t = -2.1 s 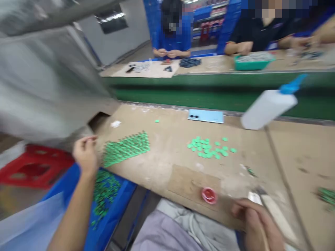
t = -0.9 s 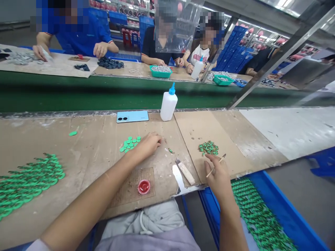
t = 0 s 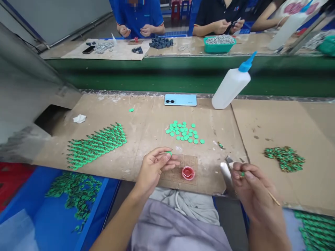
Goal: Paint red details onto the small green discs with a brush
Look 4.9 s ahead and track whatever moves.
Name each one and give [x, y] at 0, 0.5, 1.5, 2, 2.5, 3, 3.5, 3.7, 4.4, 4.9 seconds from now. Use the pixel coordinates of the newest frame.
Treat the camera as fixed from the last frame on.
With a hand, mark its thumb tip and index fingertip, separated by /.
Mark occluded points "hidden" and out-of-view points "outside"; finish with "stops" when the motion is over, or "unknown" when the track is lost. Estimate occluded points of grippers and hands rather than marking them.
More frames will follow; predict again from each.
wooden-handled brush: [260, 183] [227, 170] [210, 169] [220, 199] [177, 207] [199, 228] [213, 204] [213, 202] hidden hidden
small green disc: [169, 153] [170, 171] [168, 173] hidden hidden hidden hidden hidden hidden hidden
craft knife with pale handle: [230, 162] [230, 162] [230, 162] [230, 162] [230, 162] [245, 173] [229, 214] [224, 212] [246, 214] [244, 212]
left hand: [175, 154]/[172, 152] [177, 174]/[173, 168] [175, 174]/[170, 172] [173, 177]/[175, 181] [179, 183]/[183, 200] [217, 198]/[220, 207] [219, 199]/[218, 212] [215, 203]/[213, 217] [222, 208]/[219, 224] [224, 207]/[221, 223]
right hand: [244, 171]/[241, 171] [231, 158]/[208, 160] [197, 166]/[193, 174] [206, 189]/[195, 186] unknown

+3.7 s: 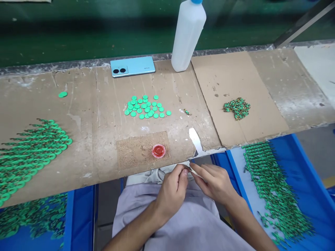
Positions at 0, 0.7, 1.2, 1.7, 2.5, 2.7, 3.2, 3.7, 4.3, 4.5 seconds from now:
wooden-handled brush: [186, 169] hidden hidden hidden hidden [191, 174] hidden hidden hidden hidden
craft knife with pale handle: [196, 173] [212, 167] [211, 166] [209, 171] [222, 168] [215, 176] [220, 169] [212, 175] [224, 178] [213, 176]
left hand: [187, 169]/[188, 181] [193, 171]/[193, 185] [194, 170]/[194, 183] [195, 171]/[194, 184] [196, 172]/[196, 184] [196, 174]/[199, 181] [200, 177]/[208, 183] [197, 169]/[205, 174] [200, 171]/[205, 178] [198, 171]/[204, 183]
right hand: [194, 171]/[189, 167] [205, 168]/[200, 166] [204, 169]/[200, 166] [204, 170]/[200, 168] [211, 166]/[208, 164] [206, 173]/[203, 172] [209, 166]/[206, 166] [204, 174]/[201, 172] [213, 174]/[207, 172] [205, 172]/[203, 173]

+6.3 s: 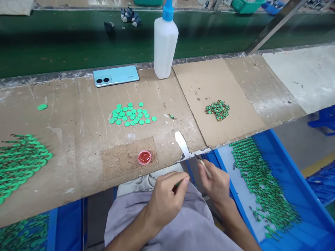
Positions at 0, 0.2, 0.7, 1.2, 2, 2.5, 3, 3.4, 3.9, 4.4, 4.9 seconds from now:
wooden-handled brush: hidden [186, 174] hidden hidden hidden [185, 178] [184, 177] [181, 177] [174, 186] [165, 198] [153, 214]
small green disc: [176, 179] [176, 179] [179, 183] hidden hidden [178, 181] [178, 180] [174, 181] [168, 182] [163, 184] [158, 188]
craft knife with pale handle: [205, 168] [198, 180] [203, 172] [208, 173] [207, 180] [200, 183] [206, 182] [202, 174] [216, 145] [201, 139] [190, 141]
left hand: [185, 175]/[186, 190] [185, 175]/[188, 186] [188, 176]/[187, 192] [190, 177]/[195, 190] [188, 172]/[196, 181] [190, 178]/[191, 181] [192, 182]/[190, 179] [186, 178]/[189, 175] [182, 175]/[189, 170] [171, 180]/[181, 178] [153, 186]/[160, 181]
right hand: [197, 169]/[195, 168] [195, 175]/[192, 173] [198, 172]/[195, 171] [200, 170]/[196, 169] [201, 177]/[193, 173] [194, 179]/[190, 176] [198, 175]/[193, 174] [196, 174]/[192, 173] [210, 145]/[207, 141] [187, 142]/[179, 140] [175, 174]/[160, 181]

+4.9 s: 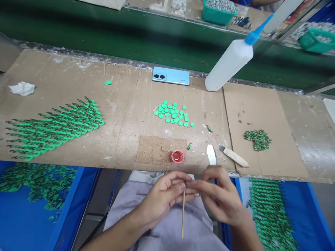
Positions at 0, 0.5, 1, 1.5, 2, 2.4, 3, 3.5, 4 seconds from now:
wooden-handled brush: [183, 209] [168, 213] [180, 195] [250, 165] [206, 154] [199, 154] [195, 152] [196, 152] [222, 195]
small green disc: [184, 187] [180, 188] [175, 183] [168, 178] [159, 172] [152, 168] [158, 169] [161, 170] [167, 174]
left hand: [192, 183]/[191, 181] [186, 182]/[186, 178] [191, 189]/[192, 197] [171, 181]/[175, 171] [159, 166]/[157, 168] [161, 169]/[158, 167] [166, 170]/[164, 166] [168, 173]/[165, 166] [172, 179]/[171, 171]
right hand: [206, 182]/[193, 181] [193, 185]/[181, 184] [198, 174]/[189, 173] [220, 158]/[219, 158] [189, 155]/[185, 158] [184, 153]/[182, 159] [182, 152]/[179, 159] [182, 152]/[179, 159] [193, 184]/[185, 184]

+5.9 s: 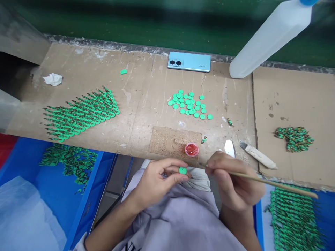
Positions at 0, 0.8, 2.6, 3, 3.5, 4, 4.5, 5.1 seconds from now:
wooden-handled brush: [256, 179] [214, 148] hidden [216, 143] [237, 174] [217, 179] [218, 183] [216, 186]
small green disc: [183, 170] [179, 167] [181, 172] [182, 170] [188, 173] [192, 176] [193, 187] [195, 194]
small green camouflage figurine: [204, 139] [204, 139] [204, 139] [210, 151] [220, 171] [199, 177] [200, 184] [199, 188]
left hand: [188, 175]/[188, 168] [184, 172]/[183, 164] [183, 176]/[186, 171] [185, 176]/[185, 169] [194, 179]/[191, 172] [201, 182]/[196, 175] [202, 195]/[194, 190] [203, 199]/[193, 196]
right hand: [212, 169]/[204, 167] [199, 146]/[194, 152] unknown

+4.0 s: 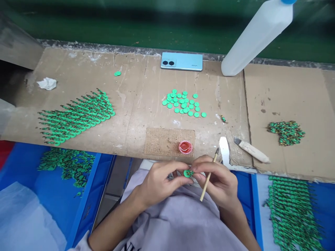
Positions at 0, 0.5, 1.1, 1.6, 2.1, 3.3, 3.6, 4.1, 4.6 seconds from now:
wooden-handled brush: [209, 175] [211, 179] [209, 181] [208, 182] [208, 179] [209, 175] [209, 174] [210, 173] [207, 173]
small green disc: [187, 174] [188, 184] [189, 191] [190, 192] [187, 190] [189, 188] stops
small green camouflage figurine: [192, 174] [192, 180] [192, 184] [191, 184] [191, 182] [193, 180] [193, 180] [194, 180] [191, 180]
left hand: [195, 178]/[191, 172] [196, 191]/[189, 187] [197, 195]/[187, 193] [197, 197]/[180, 197] [191, 189]/[169, 195] [190, 186]/[171, 194] [194, 190]/[173, 195] [200, 195]/[177, 193] [199, 191]/[166, 187]
right hand: [194, 173]/[193, 174] [195, 179]/[193, 181] [194, 183]/[189, 184] [194, 183]/[189, 181] [194, 181]/[191, 179] [196, 180]/[194, 175] [196, 181]/[196, 177] [196, 179]/[195, 175] [191, 179]/[194, 177]

